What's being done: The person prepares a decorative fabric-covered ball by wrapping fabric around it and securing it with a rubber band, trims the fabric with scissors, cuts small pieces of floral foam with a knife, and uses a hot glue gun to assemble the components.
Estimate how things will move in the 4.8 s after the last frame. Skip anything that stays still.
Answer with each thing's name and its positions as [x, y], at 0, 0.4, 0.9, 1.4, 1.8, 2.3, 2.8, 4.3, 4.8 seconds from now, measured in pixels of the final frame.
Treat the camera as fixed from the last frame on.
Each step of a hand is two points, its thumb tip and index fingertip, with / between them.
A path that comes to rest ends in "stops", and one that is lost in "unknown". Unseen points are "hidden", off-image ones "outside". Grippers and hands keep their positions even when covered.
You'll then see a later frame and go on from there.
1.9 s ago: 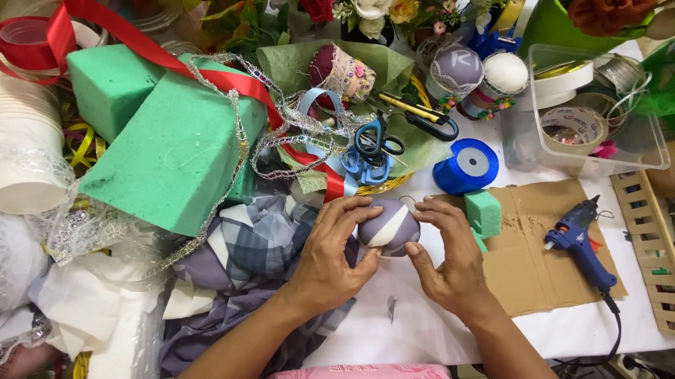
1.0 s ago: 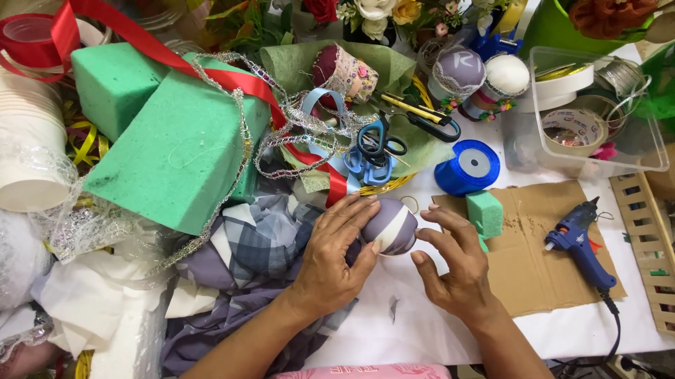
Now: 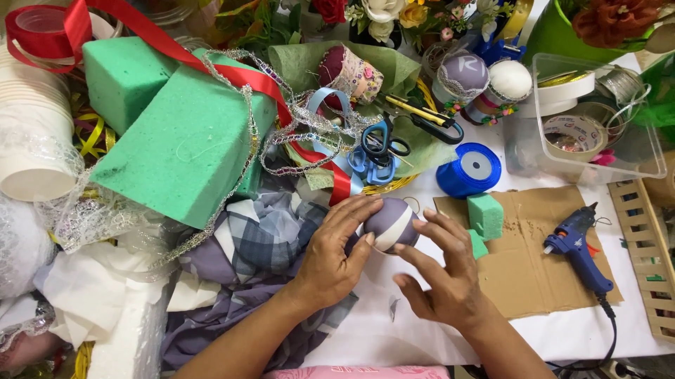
purple fabric-covered ball in paper cup: [391, 224] [392, 225] [379, 229] [383, 237] [389, 240] [384, 244] [391, 245] [392, 236] [402, 239]
left hand: [370, 234]/[381, 202] [369, 242]/[380, 199] [383, 267]/[361, 183] [398, 259]/[390, 209] [393, 259]/[394, 206] [399, 270]/[388, 211] [386, 270]/[394, 220] [402, 274]/[391, 196] [410, 265]/[413, 206]
right hand: [398, 277]/[399, 248] [384, 280]/[383, 249] [374, 233]/[364, 219] [372, 266]/[364, 210] [400, 299]/[389, 220] [357, 280]/[372, 232] [391, 270]/[387, 225] [510, 229]/[525, 191] [590, 280]/[606, 251]

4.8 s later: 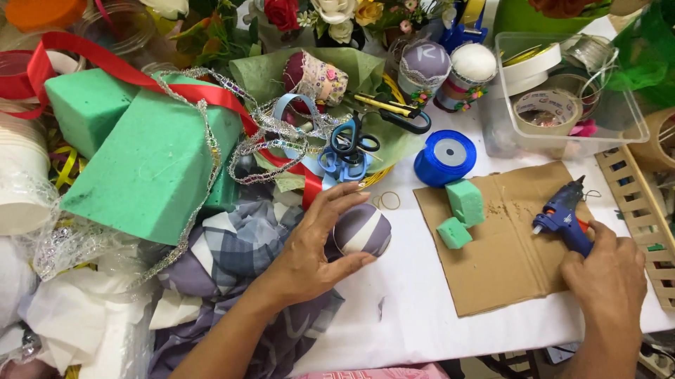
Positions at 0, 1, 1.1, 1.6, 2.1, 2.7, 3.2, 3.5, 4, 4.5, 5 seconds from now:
purple fabric-covered ball in paper cup: [361, 232] [362, 233] [361, 233] [360, 235] [363, 241] [366, 249] [358, 250] [357, 256] [353, 258] stops
blue hot glue gun: [564, 216] [468, 289] [462, 287] [450, 294] [452, 297] [453, 296] [482, 288] [458, 278] [429, 284] [419, 279] [424, 281]
left hand: [372, 257]/[368, 197] [367, 243]/[371, 214] [366, 242]/[370, 215] [366, 232]/[364, 229] [364, 244]/[363, 233] [359, 277]/[377, 236] [363, 262]/[368, 239] [354, 272]/[364, 250] [356, 276]/[358, 255] [352, 269]/[350, 255] [353, 271]/[349, 256]
right hand: [581, 256]/[595, 224] [490, 315]/[471, 272] [496, 318]/[466, 272] [477, 314]/[458, 279] [479, 319]/[458, 282] [479, 316]/[456, 281] [482, 306]/[477, 279] [472, 292]/[455, 267] [462, 300]/[437, 265] [440, 286]/[439, 264] [458, 297]/[453, 281]

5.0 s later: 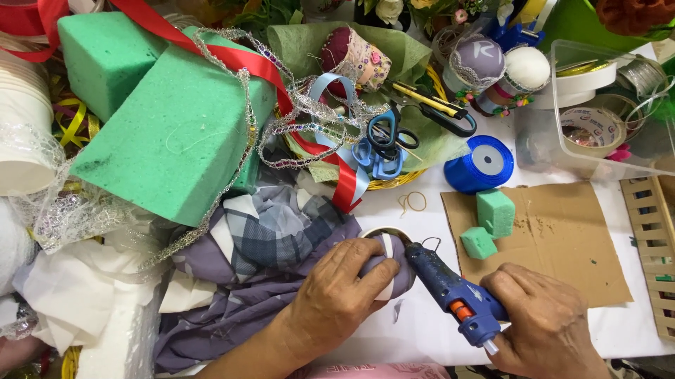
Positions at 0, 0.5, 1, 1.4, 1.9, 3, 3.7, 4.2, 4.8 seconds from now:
purple fabric-covered ball in paper cup: [386, 264] [390, 265] [395, 253] [413, 258] [415, 235] [398, 250] [391, 256] [385, 257] [383, 255]
blue hot glue gun: [452, 293] [467, 297] [538, 305] [584, 298] [600, 285] [589, 276] [478, 293] [460, 287] [456, 284]
left hand: [387, 278]/[391, 264] [392, 278]/[398, 261] [421, 303]/[397, 238] [425, 297]/[389, 232] [412, 263]/[409, 221] [385, 287]/[406, 243] [401, 270]/[402, 254] [400, 272]/[397, 265] [395, 268]/[389, 271]
right hand: [492, 315]/[489, 299] [488, 324]/[478, 288] [528, 319]/[536, 295] [566, 315]/[577, 299] [586, 305]/[584, 306] [571, 296]/[567, 301] [473, 311]/[478, 284] [471, 302]/[465, 279] [481, 298]/[468, 277]

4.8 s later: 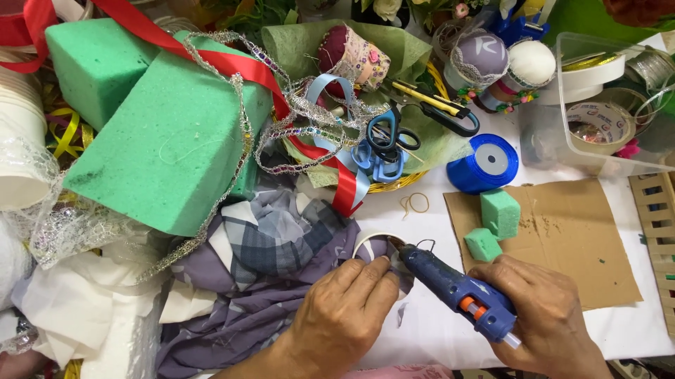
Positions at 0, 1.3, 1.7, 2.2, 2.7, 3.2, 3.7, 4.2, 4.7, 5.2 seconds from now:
purple fabric-covered ball in paper cup: [382, 263] [384, 252] [394, 243] [406, 246] [392, 258] [388, 262] [390, 265] [387, 262] [399, 266] [399, 243]
blue hot glue gun: [459, 291] [491, 295] [539, 288] [521, 275] [489, 290] [457, 281] [458, 279] [453, 280] [471, 284] [539, 281]
left hand: [395, 277]/[389, 280] [394, 276]/[390, 244] [385, 265]/[404, 238] [393, 263]/[429, 240] [408, 290]/[420, 273] [411, 294]/[418, 282] [416, 294]/[421, 288] [411, 292]/[414, 285] [417, 294]/[425, 285] [415, 281]/[413, 231]
right hand: [484, 305]/[470, 284] [492, 314]/[497, 276] [527, 307]/[538, 282] [513, 297]/[518, 274] [490, 307]/[484, 283] [485, 297]/[472, 273] [486, 295]/[476, 274] [492, 305]/[494, 294] [495, 307]/[482, 275] [537, 305]/[546, 291]

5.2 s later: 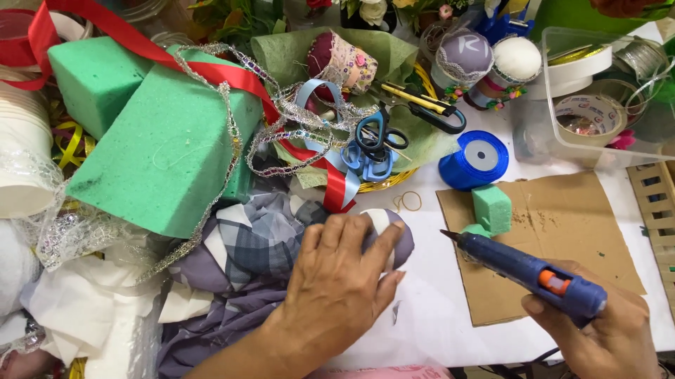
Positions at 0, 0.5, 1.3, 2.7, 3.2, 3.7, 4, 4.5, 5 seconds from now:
purple fabric-covered ball in paper cup: [384, 239] [381, 253] [367, 261] [366, 251] [365, 243] [366, 249] [368, 247] [372, 248] [375, 256]
blue hot glue gun: [529, 274] [508, 268] [434, 278] [513, 266] [526, 262] [502, 259] [499, 259] [491, 274] [443, 285]
left hand: [401, 275]/[397, 226] [368, 264]/[395, 241] [374, 280]/[382, 272] [369, 282]/[365, 243] [379, 280]/[386, 224] [367, 273]/[383, 253] [360, 264]/[382, 245] [363, 259]/[374, 252] [369, 264]/[377, 259]
right hand: [527, 298]/[537, 284] [495, 294]/[492, 266] [465, 296]/[455, 274] [512, 290]/[513, 270] [517, 281]/[514, 265] [496, 284]/[490, 269] [494, 283]/[488, 268] [485, 297]/[483, 275] [467, 296]/[458, 268]

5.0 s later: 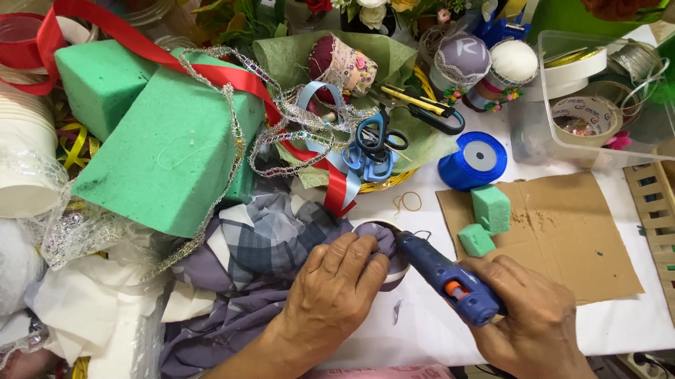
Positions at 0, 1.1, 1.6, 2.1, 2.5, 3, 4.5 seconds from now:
purple fabric-covered ball in paper cup: [379, 254] [376, 242] [386, 219] [381, 207] [393, 233] [382, 237] [399, 257]
blue hot glue gun: [448, 277] [489, 291] [615, 257] [554, 231] [553, 242] stops
left hand: [373, 262]/[381, 257] [365, 249]/[390, 235] [399, 276]/[403, 204] [387, 257]/[353, 182] [387, 265]/[376, 209] [395, 263]/[375, 212] [398, 270]/[385, 226]
right hand: [469, 293]/[461, 266] [476, 311]/[494, 281] [588, 275]/[597, 267] [555, 265]/[573, 237] [505, 258]/[518, 222] [377, 264]/[381, 212] [429, 269]/[420, 230]

